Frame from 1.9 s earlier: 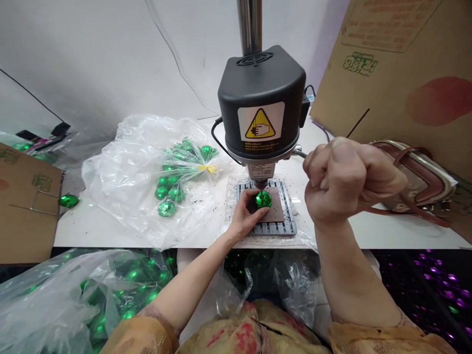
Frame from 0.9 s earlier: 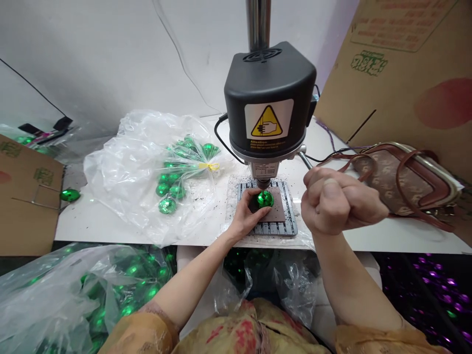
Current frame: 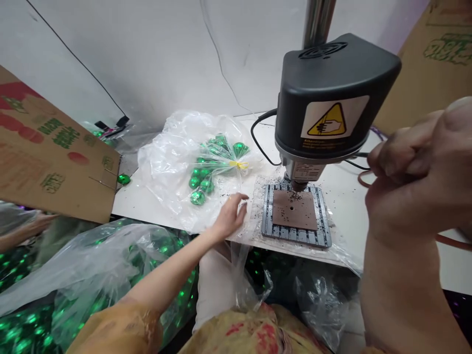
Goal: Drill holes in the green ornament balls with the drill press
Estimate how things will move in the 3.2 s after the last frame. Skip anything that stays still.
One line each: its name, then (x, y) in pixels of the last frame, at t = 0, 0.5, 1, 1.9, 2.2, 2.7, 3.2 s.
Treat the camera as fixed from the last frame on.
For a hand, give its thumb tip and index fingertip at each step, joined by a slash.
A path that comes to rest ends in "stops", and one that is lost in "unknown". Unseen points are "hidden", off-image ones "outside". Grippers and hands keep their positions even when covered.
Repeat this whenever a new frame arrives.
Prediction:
drill press feed lever: (363, 154) (364, 155) (365, 155) (371, 153) (374, 154) stops
green ornament ball: (206, 186) (217, 183) (226, 181) (272, 196) (275, 192) (292, 197) (296, 202)
left hand: (244, 206)/(249, 199) (226, 191)/(222, 188) (231, 189)/(230, 178) (272, 193)/(266, 184) (276, 190)/(270, 180) (292, 202)/(286, 186) (302, 212)/(291, 193)
right hand: (460, 104)/(432, 168) (471, 109)/(426, 171) (456, 109)/(438, 178) (447, 123)/(436, 185) (451, 118)/(434, 183) (453, 126)/(432, 186) (454, 128)/(435, 185)

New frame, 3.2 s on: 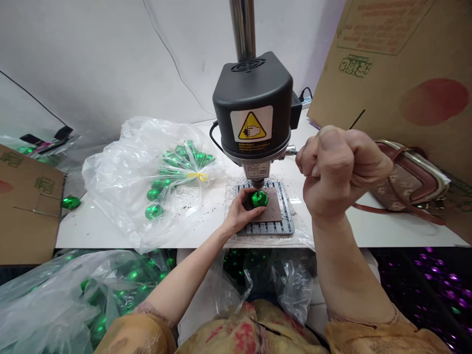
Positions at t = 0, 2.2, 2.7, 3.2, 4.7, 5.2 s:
green ornament ball: hidden hidden hidden (180, 188) (259, 199) (261, 200)
left hand: (267, 208)/(257, 192) (242, 281)/(245, 266) (180, 191)/(180, 184) (185, 192)/(183, 186) (264, 208)/(255, 191) (268, 207)/(257, 192)

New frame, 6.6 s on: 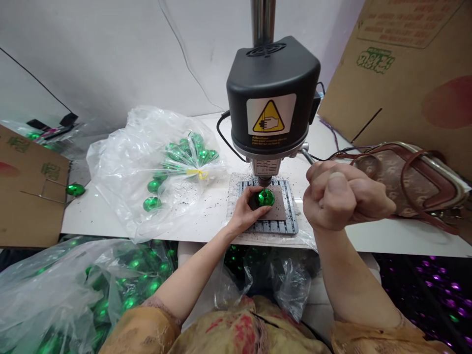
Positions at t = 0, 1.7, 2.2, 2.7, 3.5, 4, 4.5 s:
green ornament ball: hidden hidden (190, 182) (203, 203) (255, 198) (264, 199) (265, 198)
clear plastic bag with yellow tie: (150, 169) (150, 169) (155, 172) (157, 179) stops
left hand: (271, 207)/(263, 191) (187, 179)/(188, 175) (196, 184)/(194, 183) (200, 198)/(201, 197) (260, 202)/(254, 186) (270, 206)/(263, 190) (272, 207)/(263, 189)

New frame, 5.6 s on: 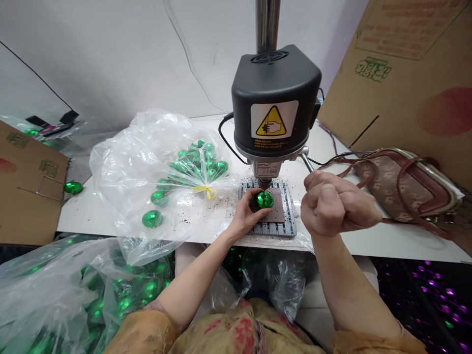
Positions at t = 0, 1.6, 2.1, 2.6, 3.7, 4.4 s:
drill press feed lever: (308, 163) hidden hidden hidden (311, 153) (308, 157)
green ornament ball: hidden hidden hidden (224, 208) (265, 200) (266, 200)
left hand: (271, 208)/(262, 191) (175, 207)/(176, 198) (178, 203)/(172, 200) (217, 204)/(225, 192) (272, 209)/(263, 190) (272, 209)/(263, 191)

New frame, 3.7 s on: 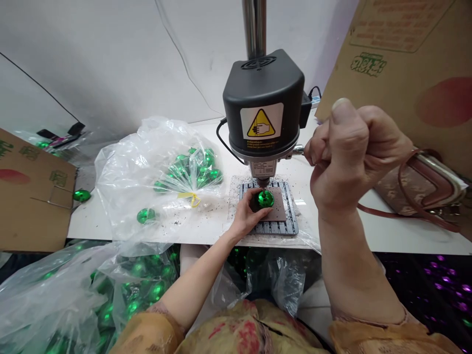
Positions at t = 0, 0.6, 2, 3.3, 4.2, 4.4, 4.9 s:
green ornament ball: (265, 200) (266, 200) (262, 257) hidden hidden hidden hidden
green ornament ball: hidden hidden hidden hidden (201, 203) (223, 203) (252, 195)
left hand: (272, 208)/(263, 190) (272, 209)/(263, 191) (268, 263)/(265, 245) (203, 183)/(203, 185) (194, 193)/(207, 202) (218, 199)/(217, 189) (252, 196)/(247, 187)
right hand: (334, 106)/(340, 155) (327, 159)/(342, 191) (337, 92)/(334, 145) (335, 97)/(335, 149) (336, 100)/(333, 150) (337, 99)/(332, 149) (339, 95)/(335, 149)

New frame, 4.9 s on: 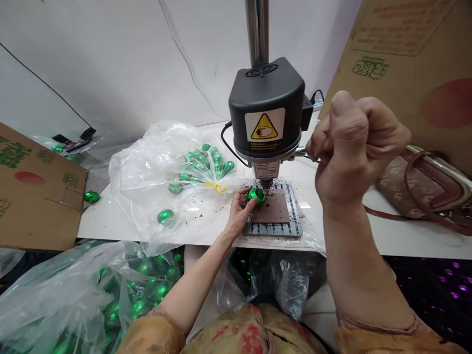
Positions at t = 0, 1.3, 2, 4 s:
green ornament ball: (256, 197) (265, 198) (268, 202) hidden
left hand: (256, 197)/(251, 189) (268, 202)/(261, 192) (274, 209)/(266, 195) (262, 254)/(262, 246)
right hand: (338, 99)/(336, 150) (339, 98)/(339, 149) (328, 146)/(343, 183) (342, 91)/(341, 135)

